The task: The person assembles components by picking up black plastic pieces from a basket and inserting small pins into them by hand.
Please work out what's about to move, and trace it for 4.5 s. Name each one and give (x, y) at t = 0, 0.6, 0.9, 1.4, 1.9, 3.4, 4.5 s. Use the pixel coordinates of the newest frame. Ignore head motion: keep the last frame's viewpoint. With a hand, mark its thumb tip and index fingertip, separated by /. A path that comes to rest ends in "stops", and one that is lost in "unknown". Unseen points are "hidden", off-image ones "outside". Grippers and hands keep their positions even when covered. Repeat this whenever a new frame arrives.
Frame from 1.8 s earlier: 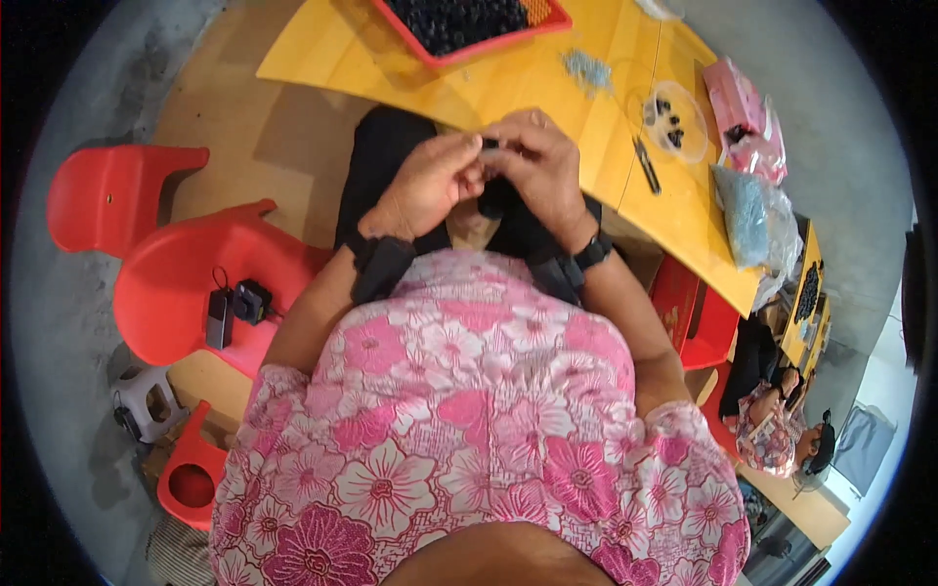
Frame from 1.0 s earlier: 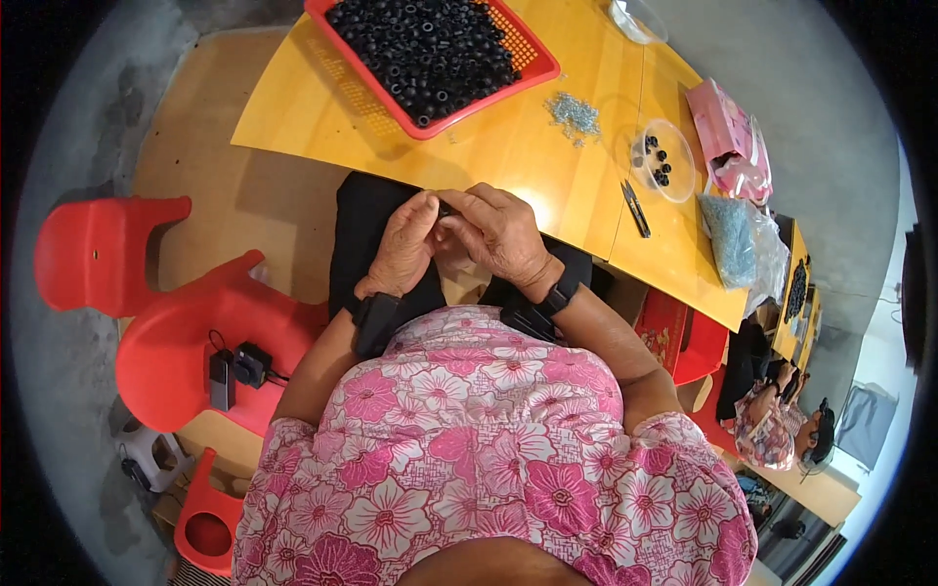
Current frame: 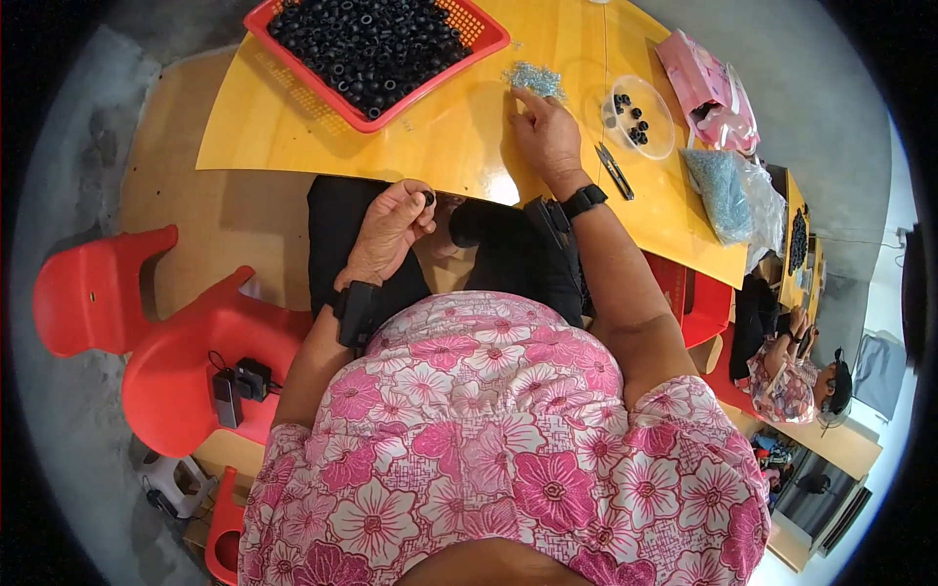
small metal pin: hidden hidden hidden hidden (529, 125) (438, 195) hidden
right hand: (518, 117)/(517, 96) (521, 129)/(522, 117) (519, 131)/(519, 124) (520, 143)/(516, 134) (524, 135)/(524, 126) (449, 194)/(444, 183) (442, 143)/(444, 149)

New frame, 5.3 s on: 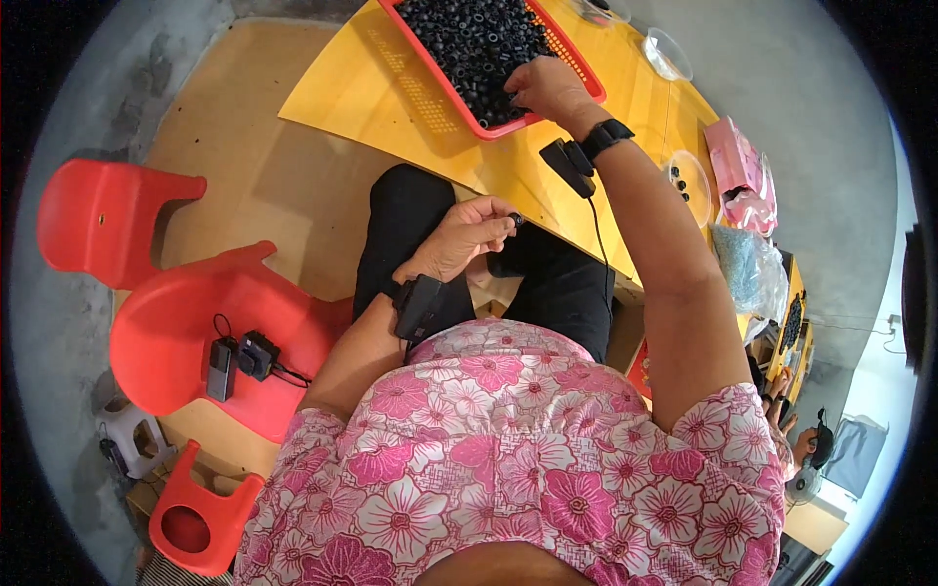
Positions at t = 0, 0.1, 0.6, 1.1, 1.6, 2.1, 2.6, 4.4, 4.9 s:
black plastic cap: (516, 220) (515, 219) (510, 222) (507, 224) (530, 256) (542, 268) (539, 267) stops
small black plastic insert: hidden hidden hidden (576, 178) (565, 255) (557, 272) (552, 270) (542, 268) (542, 270)
left hand: (508, 223)/(513, 220) (508, 222)/(513, 219) (503, 227)/(510, 222) (498, 224)/(506, 221) (521, 256)/(532, 252) (532, 271)/(542, 263) (531, 270)/(539, 262) (530, 274)/(533, 263) (526, 272)/(531, 269)
right hand: (519, 100)/(512, 88) (519, 99)/(511, 87) (516, 95)/(512, 89) (582, 186)/(574, 176) (576, 263)/(564, 242) (568, 276)/(560, 264) (563, 272)/(555, 261) (549, 271)/(545, 259) (548, 273)/(540, 261)

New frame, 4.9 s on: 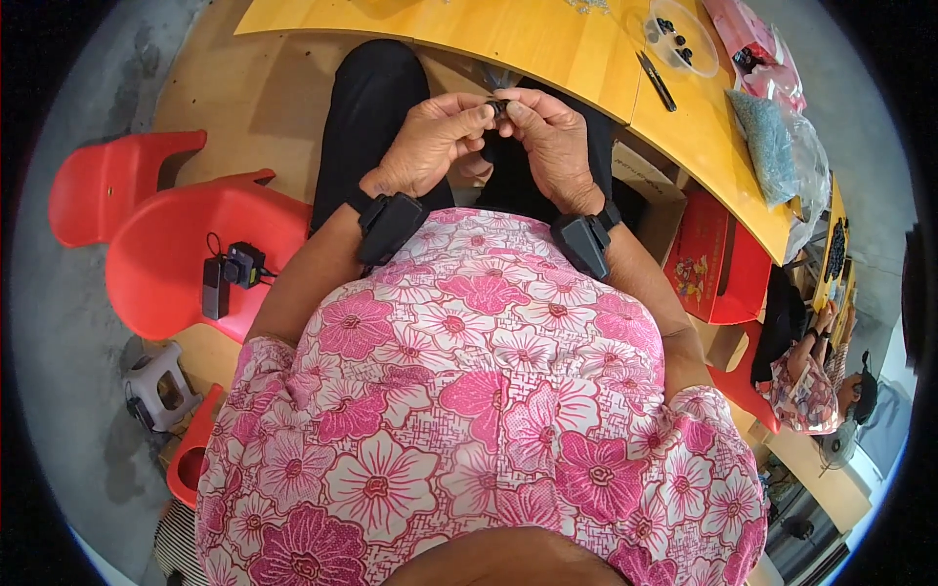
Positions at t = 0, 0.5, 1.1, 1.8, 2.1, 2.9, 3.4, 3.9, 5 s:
left hand: (483, 110)/(493, 110) (485, 111)/(492, 108) (485, 115)/(492, 109) (488, 119)/(498, 112) (487, 118)/(493, 110) (484, 117)/(491, 104) (476, 120)/(486, 109) (478, 114)/(492, 109) (498, 138)/(503, 110)
right hand: (511, 108)/(498, 97) (508, 108)/(502, 101) (509, 111)/(499, 100) (519, 108)/(494, 130) (520, 105)/(497, 130) (520, 106)/(498, 127) (513, 112)/(490, 130) (513, 111)/(488, 128) (492, 120)/(474, 125)

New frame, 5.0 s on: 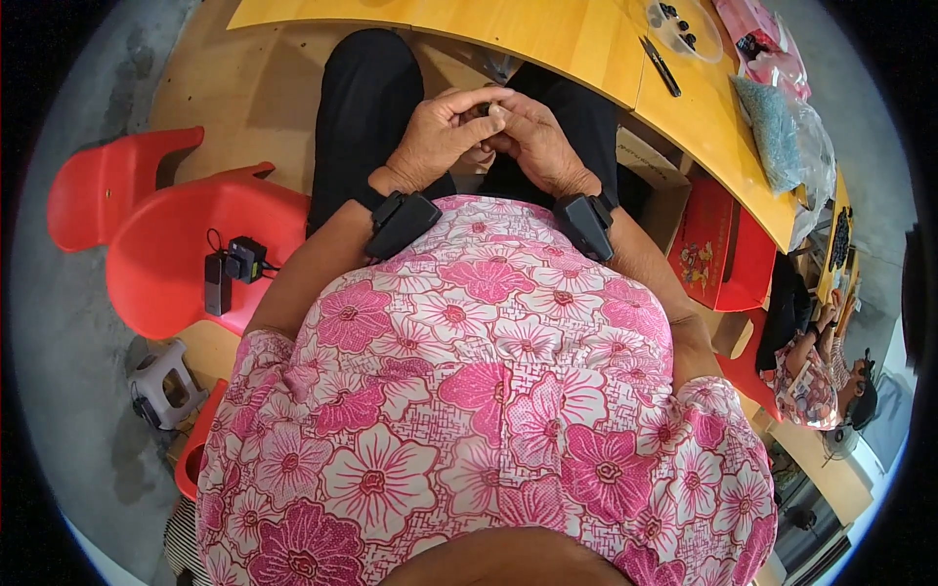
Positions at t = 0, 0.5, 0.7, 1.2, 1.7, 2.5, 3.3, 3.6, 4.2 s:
black plastic cap: hidden (489, 107) (490, 106) (517, 82) (703, 19) hidden hidden hidden hidden
black plastic cap: hidden hidden hidden hidden hidden hidden outside (489, 11) (490, 47)
left hand: (501, 123)/(505, 95) (500, 118)/(505, 90) (503, 116)/(509, 92) (474, 85)/(492, 73) (476, 105)/(487, 92) (480, 91)/(495, 81) (466, 83)/(480, 72) (463, 77)/(478, 69) (476, 55)/(486, 41)
right hand: (494, 105)/(476, 111) (499, 114)/(485, 106) (498, 114)/(486, 102) (535, 79)/(503, 86) (691, 21)/(695, 16) outside outside (500, 13)/outside (492, 55)/(492, 16)

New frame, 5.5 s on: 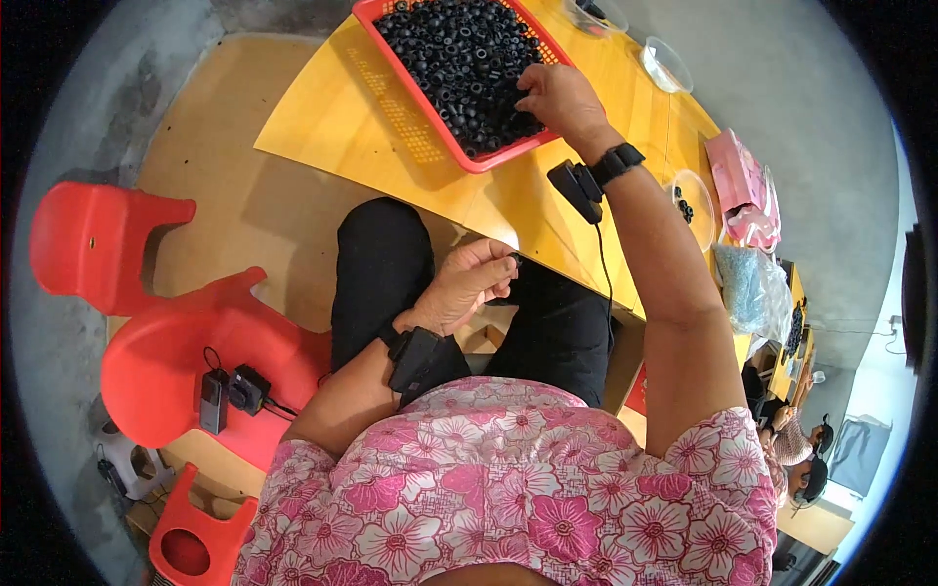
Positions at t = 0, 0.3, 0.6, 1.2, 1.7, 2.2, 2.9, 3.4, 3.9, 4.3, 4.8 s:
small black plastic insert: hidden hidden hidden hidden (556, 185) (573, 243) hidden hidden hidden hidden hidden
small metal pin: (502, 179) (502, 179) (502, 179) (502, 179) (502, 179) (502, 179) (502, 179) (494, 176) (486, 173) (502, 213) (526, 276)
right hand: (523, 102)/(526, 85) (503, 102)/(517, 91) (505, 99)/(516, 91) (513, 92)/(508, 88) (559, 192)/(554, 178) (576, 250)/(571, 243) (609, 196)/(617, 187) (507, 197)/(503, 170) (485, 169)/(499, 158) (494, 171)/(511, 165) (531, 263)/(525, 275)

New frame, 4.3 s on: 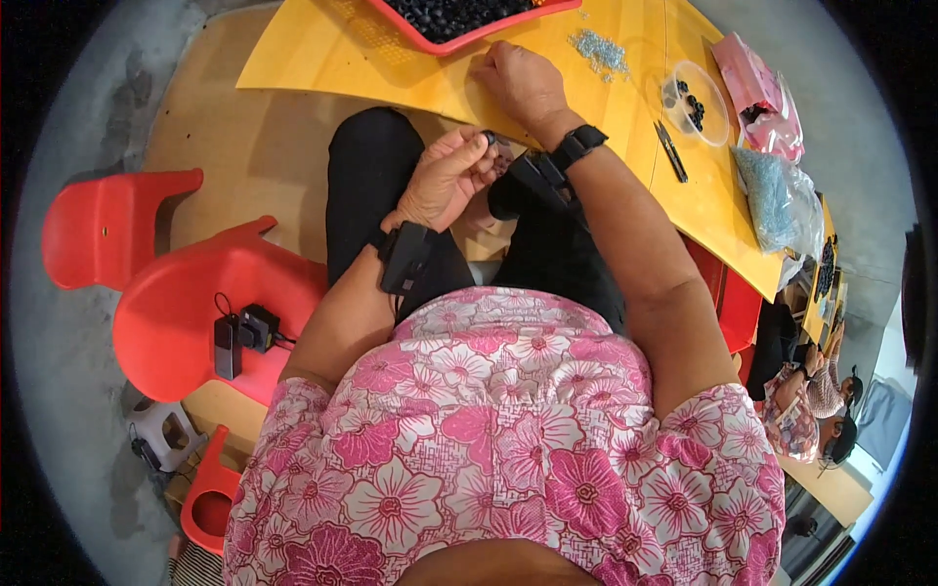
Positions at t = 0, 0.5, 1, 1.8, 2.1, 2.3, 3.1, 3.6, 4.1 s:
black plastic cap: (488, 139) (495, 145) (509, 164) (514, 174) (514, 171) (518, 183) (519, 176) (522, 182) (520, 174)
small metal pin: (480, 97) (507, 148) (518, 160) (521, 176) (520, 175) (522, 186) (521, 180) (526, 184) (522, 176)
left hand: (479, 138)/(487, 137) (488, 147)/(495, 140) (511, 174)/(511, 160) (514, 182)/(515, 171) (511, 180)/(516, 170) stops
right hand: (477, 70)/(497, 65) (519, 144)/(517, 161) (527, 155)/(530, 176) (528, 168)/(521, 190) (529, 168)/(530, 193) (526, 169)/(532, 193) (536, 175)/(533, 176) (526, 184)/(524, 174) (551, 180)/(537, 169)

